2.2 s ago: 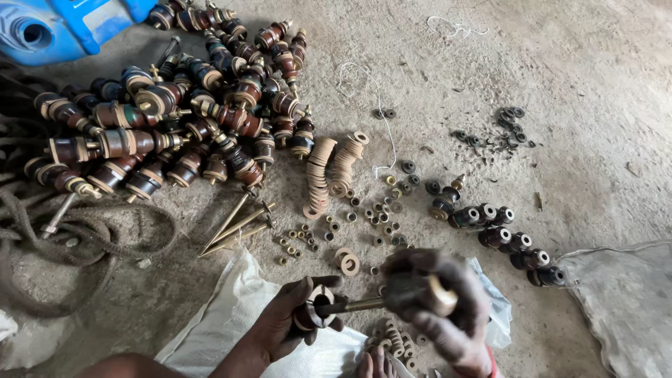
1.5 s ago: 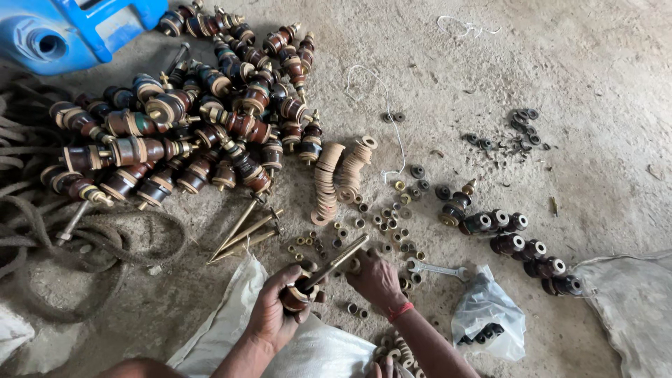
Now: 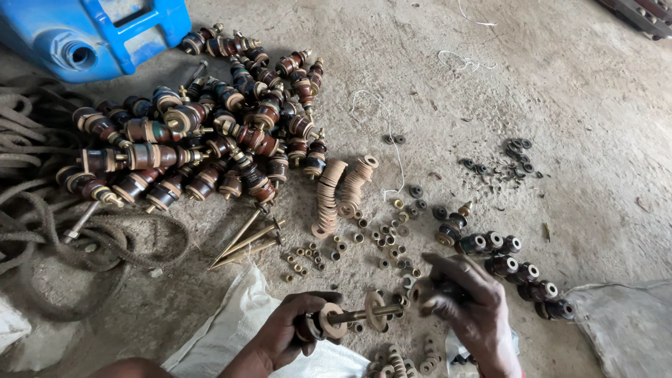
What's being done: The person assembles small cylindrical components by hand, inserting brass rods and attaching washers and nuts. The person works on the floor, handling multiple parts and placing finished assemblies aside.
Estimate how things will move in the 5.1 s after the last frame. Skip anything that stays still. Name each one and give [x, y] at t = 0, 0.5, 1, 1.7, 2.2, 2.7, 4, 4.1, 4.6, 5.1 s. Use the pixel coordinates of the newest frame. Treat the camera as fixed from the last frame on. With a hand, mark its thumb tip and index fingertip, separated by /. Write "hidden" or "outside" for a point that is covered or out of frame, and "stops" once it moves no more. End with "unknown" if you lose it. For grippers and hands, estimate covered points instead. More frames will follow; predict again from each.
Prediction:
brass rod with flanged end: [357, 315] [352, 310] [350, 311] [371, 311] [374, 323] [322, 266] [370, 333] [369, 338] [367, 363] [360, 331]
short brown ceramic insulator base: [312, 325] [309, 325] [310, 325] [312, 338] [302, 333] [292, 328] hidden hidden hidden hidden
tall brown ceramic insulator: [433, 295] [400, 271] [410, 279] [343, 321] [337, 341] [303, 296] [339, 342] [337, 348] [338, 367] [329, 343]
large cork washer: [375, 312] [333, 317] [333, 317] hidden hidden hidden hidden hidden hidden hidden
small cork washer: hidden hidden hidden hidden hidden hidden [394, 323] [392, 329] [367, 333] [344, 337]
left hand: [315, 297]/[337, 301] [309, 294]/[335, 298] [313, 295]/[335, 298] [322, 299]/[332, 330] [356, 370]/[344, 324] [313, 304]/[312, 289] [356, 346]/[351, 349] [355, 353]/[347, 345] outside/[342, 363] [346, 355]/[326, 338]
right hand: [432, 285]/[434, 244] [439, 267]/[421, 247] [444, 282]/[431, 252] [357, 339]/[351, 300] [352, 328]/[351, 333] [455, 287]/[435, 289] [402, 338]/[400, 316] [398, 339]/[396, 316] outside/[374, 357] [394, 311]/[383, 302]

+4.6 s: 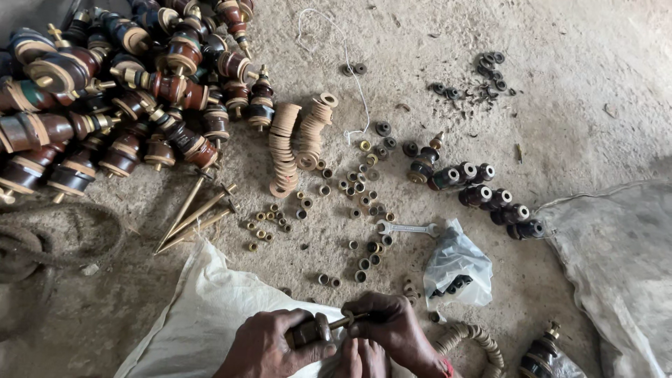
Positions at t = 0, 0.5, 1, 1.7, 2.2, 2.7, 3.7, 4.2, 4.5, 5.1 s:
brass rod with flanged end: [338, 323] [329, 290] [317, 266] [315, 258] [322, 251] [314, 262] [348, 299] [350, 318] [344, 340] [337, 270]
tall brown ceramic insulator: [309, 333] [298, 307] [287, 289] [287, 281] [294, 284] [284, 289] [306, 313] [306, 326] [314, 346] [300, 292]
small cork washer: [336, 292] [313, 299] [307, 276] [306, 270] [304, 271] [303, 273] [332, 304] [335, 320] hidden hidden
black rubber seal: hidden hidden hidden hidden hidden hidden [370, 292] [375, 313] [354, 340] [325, 279]
left hand: [331, 352]/[313, 326] [316, 318]/[295, 301] [305, 295]/[292, 291] [300, 288]/[295, 284] [301, 286]/[296, 284] [298, 291]/[287, 285] [320, 330]/[325, 305] [321, 353]/[316, 313] [328, 376]/[314, 325] [306, 300]/[300, 303]
right hand: [352, 333]/[347, 313] [363, 264]/[351, 254] [381, 231]/[381, 226] [366, 188]/[366, 186] [317, 274]/[311, 260] [420, 283]/[420, 280] [373, 305]/[370, 282] [380, 323]/[376, 303] [356, 358]/[353, 335] [365, 247]/[366, 238]

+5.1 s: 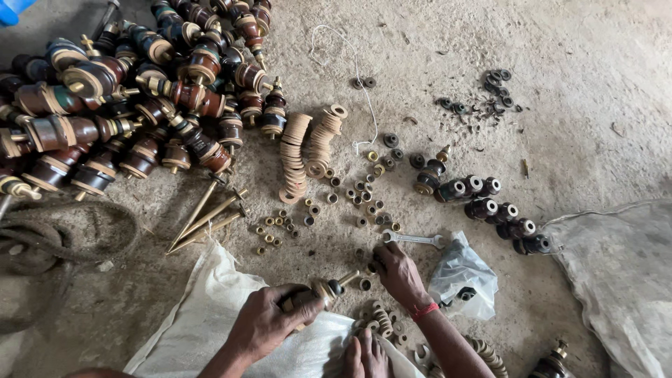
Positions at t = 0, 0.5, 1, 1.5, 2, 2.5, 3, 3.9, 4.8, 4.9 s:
brass rod with flanged end: [346, 279] [325, 250] [331, 253] [271, 196] [332, 239] [350, 282] [352, 289] stops
short brown ceramic insulator base: hidden [282, 325] [285, 320] [252, 289] [273, 309] [276, 326] hidden hidden hidden hidden
tall brown ceramic insulator: [310, 299] [302, 289] [303, 291] [260, 253] [295, 280] [307, 304] [309, 306] [314, 304] [311, 300] [311, 306]
large cork washer: hidden [291, 307] [292, 308] [255, 272] [282, 298] hidden hidden hidden hidden hidden
black rubber seal: [335, 288] [317, 260] [322, 266] [265, 222] [316, 256] [331, 290] [332, 295] [339, 297] [337, 295] [333, 298]
brass cap: hidden hidden [345, 234] [267, 211] [323, 249] [339, 286] [342, 292] [348, 293] [345, 292] [342, 296]
brass nut: hidden hidden hidden hidden [349, 245] [357, 281] [361, 286] hidden hidden hidden
left hand: [316, 307]/[309, 310] [280, 268]/[301, 295] [294, 276]/[303, 297] [239, 244]/[265, 247] [285, 262]/[298, 273] [306, 291]/[308, 297] [306, 299]/[303, 306] [317, 307]/[312, 300] [315, 308]/[308, 293] [310, 305]/[307, 305]
right hand: [375, 260]/[376, 250] [366, 255]/[374, 243] [356, 240]/[346, 235] [299, 237]/[301, 234] [356, 253]/[354, 237] [364, 288]/[358, 270] [360, 277]/[363, 290] [367, 281]/[368, 287] [363, 289]/[358, 305] [360, 300]/[358, 288]

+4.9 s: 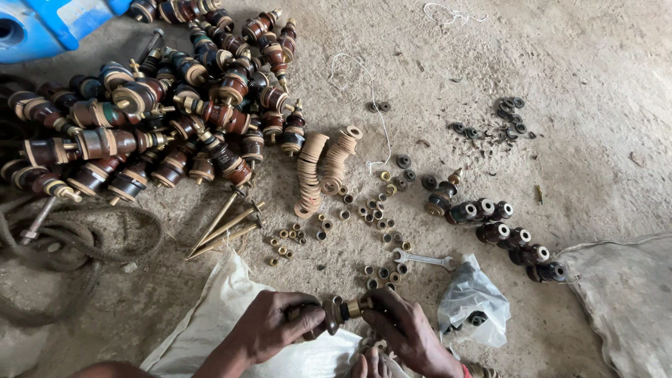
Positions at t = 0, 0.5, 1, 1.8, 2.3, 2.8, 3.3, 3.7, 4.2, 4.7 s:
brass rod with flanged end: [364, 306] [384, 288] [373, 306] [338, 317] [343, 313] [341, 315] [342, 309] [342, 318] [340, 310] [342, 305]
short brown ceramic insulator base: hidden [295, 235] [275, 267] [256, 279] [260, 282] [257, 280] [254, 280] [263, 285] [260, 280] [259, 280]
tall brown ceramic insulator: [322, 317] [327, 253] [306, 278] [287, 290] [290, 291] [290, 291] [286, 291] [294, 297] [291, 290] [294, 289]
large cork washer: hidden [308, 243] [283, 269] [268, 282] [272, 284] [271, 284] [267, 284] [275, 289] stops
black rubber seal: [344, 311] [358, 275] [341, 293] [316, 305] [319, 304] [316, 305] [313, 303] [321, 309] [317, 302] [319, 298]
brass cap: [354, 309] [372, 282] [355, 299] [328, 311] [330, 309] [328, 310] [324, 306] [332, 314] [328, 306] [329, 301]
brass nut: hidden hidden [364, 302] [348, 308] [340, 311] [338, 313] [336, 308] [340, 316] [337, 309] [337, 302]
left hand: [322, 316]/[318, 316] [241, 231]/[271, 220] [229, 249]/[252, 245] [219, 267]/[241, 264] [216, 266]/[241, 262] [215, 267]/[241, 264] [213, 268]/[236, 269] [221, 270]/[242, 271] [218, 270]/[243, 266] [222, 270]/[245, 265]
right hand: [372, 314]/[369, 302] [375, 299]/[385, 282] [365, 316]/[374, 293] [339, 307]/[339, 315] [354, 294]/[339, 322] [350, 299]/[341, 330] [354, 308]/[343, 309] [347, 294]/[341, 320] [345, 315]/[344, 309] [336, 315]/[344, 299]

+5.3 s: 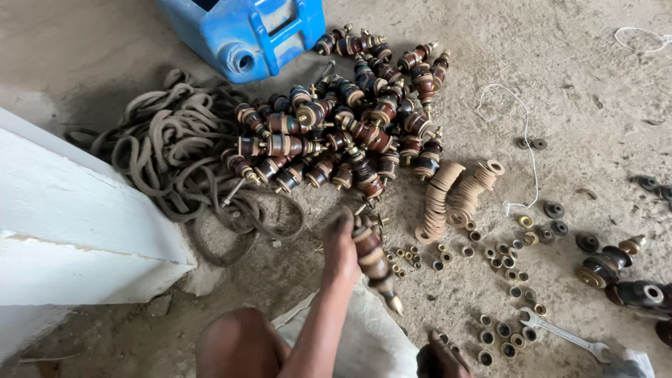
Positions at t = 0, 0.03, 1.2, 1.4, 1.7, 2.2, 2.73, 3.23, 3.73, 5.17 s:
brass rod with flanged end: [399, 312] [390, 293] [337, 198] stops
short brown ceramic insulator base: [364, 239] [356, 229] [285, 203] stops
tall brown ceramic insulator: [378, 271] [369, 258] [307, 201] stops
large cork washer: [371, 256] [361, 244] [295, 202] stops
brass cap: [394, 303] [385, 287] [330, 200] stops
brass rod with flanged end: hidden hidden [463, 354] [435, 335] [424, 304] [419, 276] [417, 282] [406, 236] [431, 290] [439, 323]
dark green ceramic insulator: [635, 294] [635, 294] [635, 294] [635, 294] [635, 294] [635, 294] [635, 294] [635, 294] [635, 294] [655, 314]
left hand: [345, 215]/[361, 226] [332, 203]/[346, 212] [424, 355]/[447, 306] [403, 310]/[411, 304] [399, 325]/[393, 326] [385, 303]/[385, 305] [387, 300]/[388, 281] [381, 260]/[383, 264] [404, 297]/[394, 305] [399, 328]/[402, 336]
right hand: [425, 334]/[424, 341] [426, 333]/[425, 341] [472, 358]/[454, 352] [469, 352]/[463, 340] [445, 284]/[445, 304] [447, 300]/[443, 290] [454, 297]/[450, 309] [439, 249]/[444, 241] [488, 286]/[489, 280] [618, 304]/[670, 306]

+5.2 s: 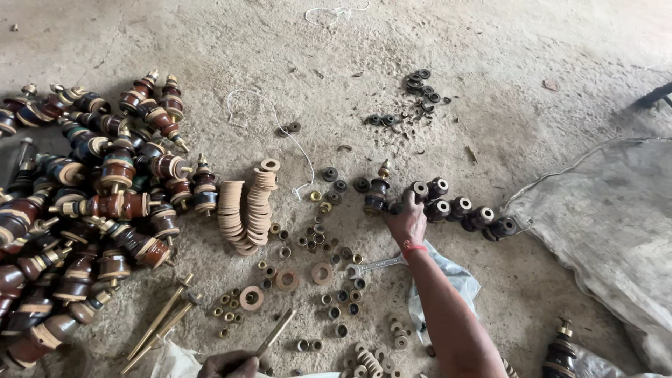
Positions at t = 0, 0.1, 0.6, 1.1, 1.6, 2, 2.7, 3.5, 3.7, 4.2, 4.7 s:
brass rod with flanged end: [273, 335] [278, 330] [227, 371] [148, 330] [220, 321] [245, 341] [258, 351] [262, 324] [272, 328] [279, 337] [294, 350]
large cork washer: [287, 279] [287, 279] [287, 279] [284, 285] [279, 293] [274, 302] [256, 354] hidden hidden hidden hidden
dark green ceramic insulator: [399, 207] [402, 216] [271, 317] [276, 316] [282, 316] [285, 315] [273, 330] [226, 356] [234, 361] [242, 369] [255, 376]
short brown ceramic insulator base: hidden hidden [236, 344] outside [196, 372] outside outside outside outside outside outside
left hand: [253, 362]/[263, 364] [257, 357]/[266, 361] [196, 355]/[241, 350] [120, 369]/[172, 339] [174, 340]/[217, 330] [205, 340]/[242, 341] [213, 348]/[250, 357] [238, 360]/[246, 343] [234, 353]/[246, 351] [252, 359]/[256, 359] [262, 374]/[269, 363]
right hand: [384, 212]/[405, 194] [381, 221]/[398, 211] [263, 344]/[259, 298] [272, 281]/[276, 260] [307, 282]/[305, 260] [263, 338]/[250, 288] [275, 316]/[271, 274] [330, 280]/[324, 281] [388, 274]/[388, 271] [383, 331]/[389, 322] [345, 322]/[343, 325]

